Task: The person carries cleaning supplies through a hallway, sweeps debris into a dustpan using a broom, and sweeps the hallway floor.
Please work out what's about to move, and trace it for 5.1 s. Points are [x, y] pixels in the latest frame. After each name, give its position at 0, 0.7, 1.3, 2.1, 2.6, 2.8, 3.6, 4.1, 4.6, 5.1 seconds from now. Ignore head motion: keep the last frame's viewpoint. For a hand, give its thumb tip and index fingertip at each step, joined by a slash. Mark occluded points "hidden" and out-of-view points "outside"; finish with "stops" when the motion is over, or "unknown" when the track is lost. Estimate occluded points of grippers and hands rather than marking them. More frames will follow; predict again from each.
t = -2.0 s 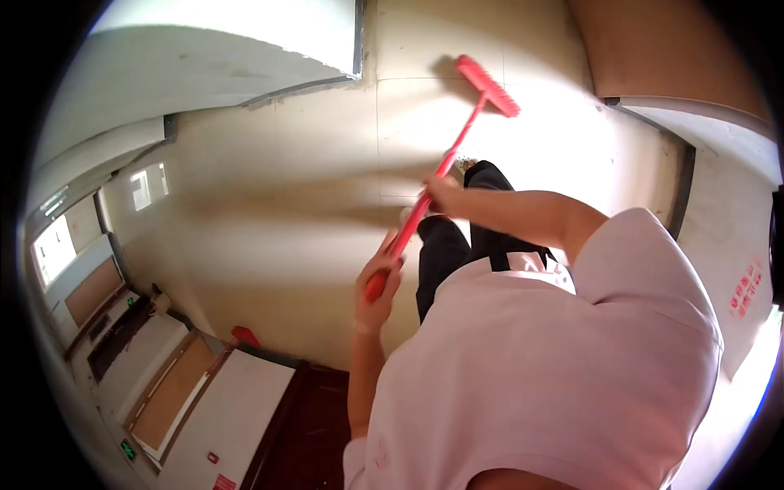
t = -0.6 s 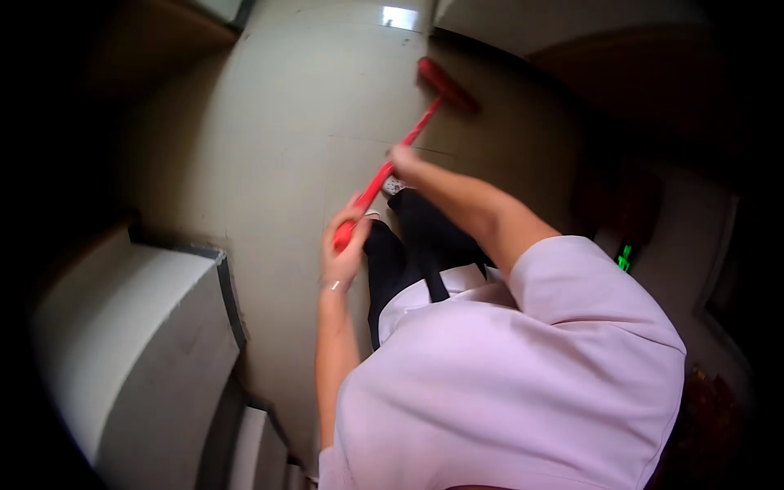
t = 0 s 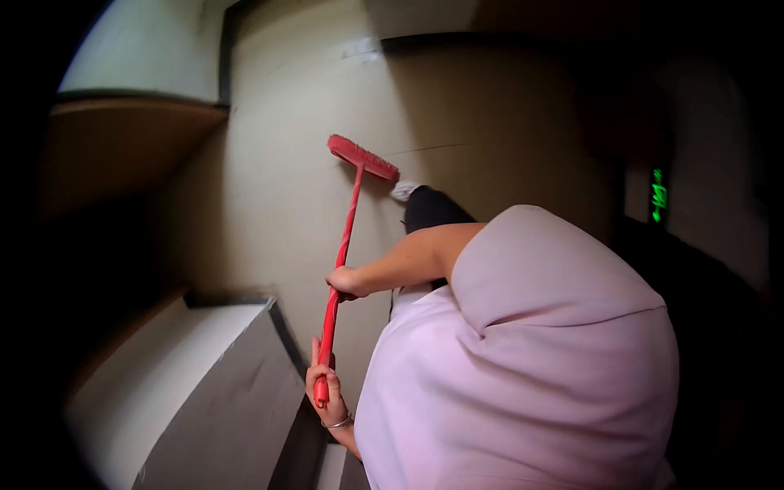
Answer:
red broom with red bristles: [349, 227] [386, 278] [193, 234] [245, 98] [207, 345] [215, 378] [254, 361] [236, 338] [302, 422] [257, 420]
left hand: [333, 375]/[334, 374] [296, 313]/[296, 311] [142, 261]/[142, 257] [195, 202]/[193, 194] [218, 415]/[217, 414] [229, 438]/[229, 438] [270, 428]/[265, 429] [258, 390]/[255, 392] [319, 465]/[315, 466] [278, 458]/[275, 457]
right hand: [329, 283]/[333, 290] [370, 248]/[372, 246] [209, 220]/[210, 222] [279, 113]/[284, 117] [227, 355]/[231, 358] [240, 379]/[244, 376] [285, 365]/[291, 367] [262, 321]/[265, 323] [333, 415]/[334, 415] [276, 402]/[278, 402]

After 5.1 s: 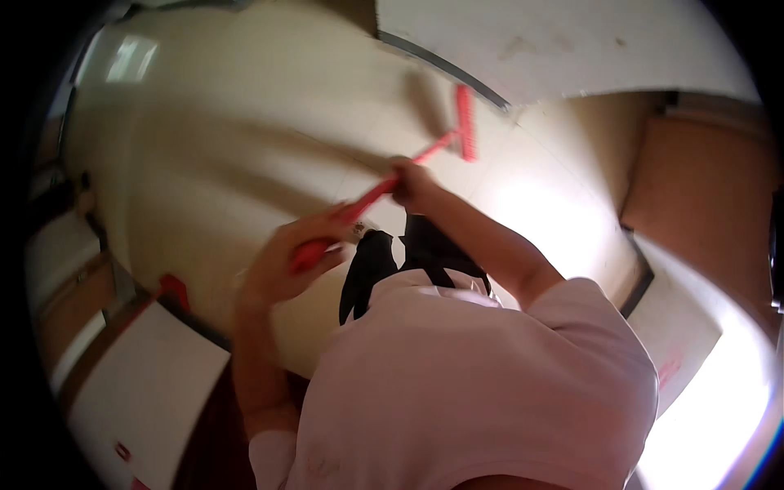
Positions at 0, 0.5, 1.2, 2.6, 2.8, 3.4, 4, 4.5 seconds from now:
red broom with red bristles: [420, 159] [387, 127] [385, 70] outside outside [151, 70] [189, 135] [193, 183]
left hand: [344, 258]/[345, 239] [366, 218]/[361, 203] [343, 118]/[337, 109] [144, 23]/[142, 17] outside [140, 60]/[131, 62] [180, 146]/[175, 149] [203, 173]/[193, 174]
right hand: [396, 162]/[393, 170] [347, 156]/[343, 161] [375, 102]/[374, 104] [203, 37]/[203, 39] [256, 3]/[256, 8] [168, 101]/[171, 103] [223, 138]/[226, 138] [209, 147]/[214, 140]

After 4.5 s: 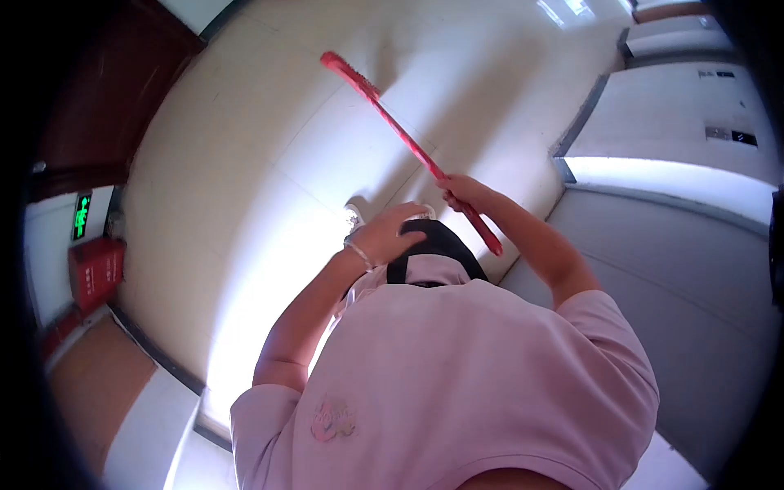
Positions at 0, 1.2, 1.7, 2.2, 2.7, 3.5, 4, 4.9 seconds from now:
red broom with red bristles: [408, 140] [516, 109] [458, 186] [545, 66] [442, 104] [421, 49] [255, 26] [480, 35]
left hand: [420, 235]/[424, 210] [452, 273]/[447, 270] [489, 292]/[484, 292] [487, 198]/[480, 198] [462, 211]/[458, 212] [391, 210]/[391, 213] [395, 204]/[395, 208] [276, 94]/[277, 98]
right hand: [438, 182]/[442, 190] [587, 121]/[585, 116] [484, 159]/[481, 157] [605, 72]/[601, 68] [489, 99]/[487, 97] [506, 69]/[509, 70] [289, 29]/[296, 31] [545, 66]/[547, 73]

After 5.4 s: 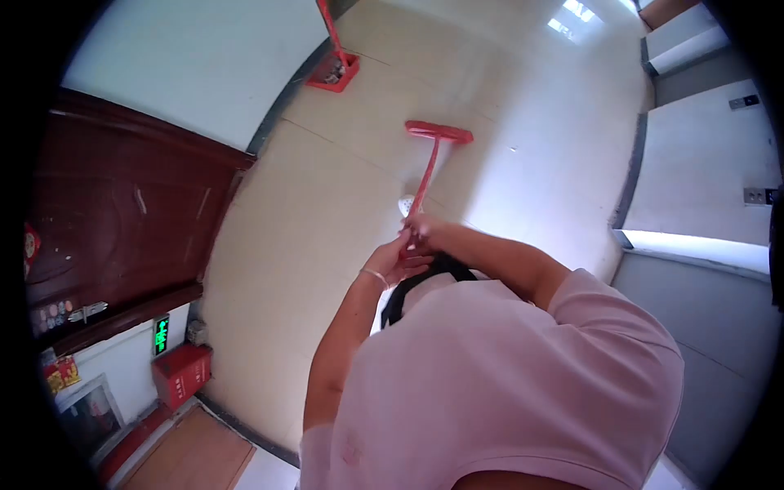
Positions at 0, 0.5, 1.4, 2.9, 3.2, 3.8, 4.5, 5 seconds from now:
red broom with red bristles: [424, 185] [428, 128] [414, 113] [513, 251] [572, 193] [583, 185] [602, 126] [520, 113]
left hand: [408, 233]/[419, 240] [407, 172]/[409, 182] [360, 142]/[359, 151] [491, 199]/[486, 203] [530, 192]/[524, 196] [553, 147]/[545, 148] [594, 153]/[595, 162] [488, 147]/[483, 164]
right hand: [401, 222]/[401, 230] [410, 161]/[408, 165] [388, 139]/[385, 143] [469, 323]/[464, 327] [550, 233]/[544, 237] [575, 249]/[571, 254] [585, 146]/[582, 150] [475, 142]/[487, 146]

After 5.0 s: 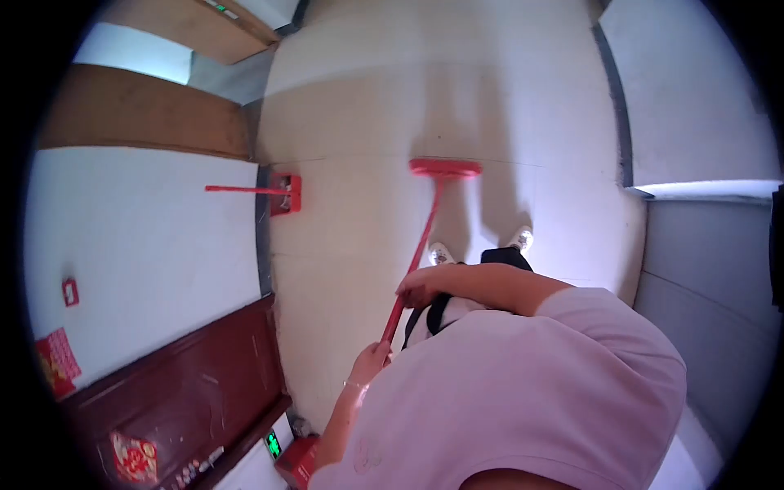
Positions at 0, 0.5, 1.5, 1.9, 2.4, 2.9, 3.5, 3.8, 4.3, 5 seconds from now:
red broom with red bristles: [423, 240] [423, 181] [538, 59] [524, 4] [516, 14] [590, 9] [611, 39] outside outside outside
left hand: [388, 343]/[392, 356] [386, 251]/[387, 270] [514, 46]/[512, 41] outside outside outside [586, 7]/[585, 5] outside outside outside
right hand: [396, 296]/[407, 296] [396, 215]/[406, 218] [497, 74]/[494, 76] [496, 22]/[494, 23] [474, 27]/[469, 30] [557, 15]/[555, 15] [582, 49]/[579, 48] outside outside outside

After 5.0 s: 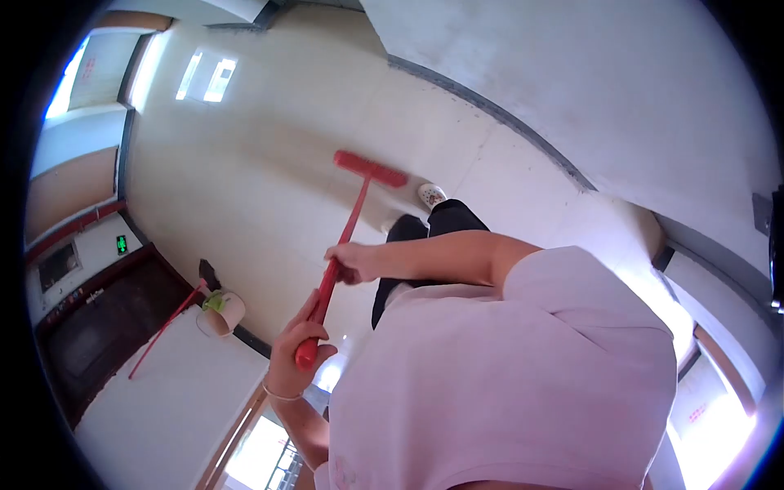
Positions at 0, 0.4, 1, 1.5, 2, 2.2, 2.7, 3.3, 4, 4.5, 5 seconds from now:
red broom with red bristles: [352, 223] [385, 153] [255, 167] [267, 76] [218, 94] [242, 64] [264, 199] [286, 251] [308, 311] [278, 235] [280, 123]
left hand: [335, 347]/[321, 336] [346, 247]/[340, 241] [241, 251]/[234, 248] [226, 138]/[221, 137] [188, 156]/[180, 155] [232, 99]/[225, 97] [276, 273]/[268, 273] [302, 313]/[294, 308] [329, 375]/[322, 376] [308, 315]/[298, 311] [239, 186]/[239, 182]
right hand: [327, 258]/[328, 267] [369, 181]/[366, 186] [265, 191]/[268, 198] [276, 112]/[275, 125] [223, 140]/[227, 145] [257, 92]/[265, 94] [285, 233]/[293, 242] [306, 251]/[312, 257] [333, 327]/[340, 332] [298, 245]/[300, 246] [292, 151]/[294, 154]

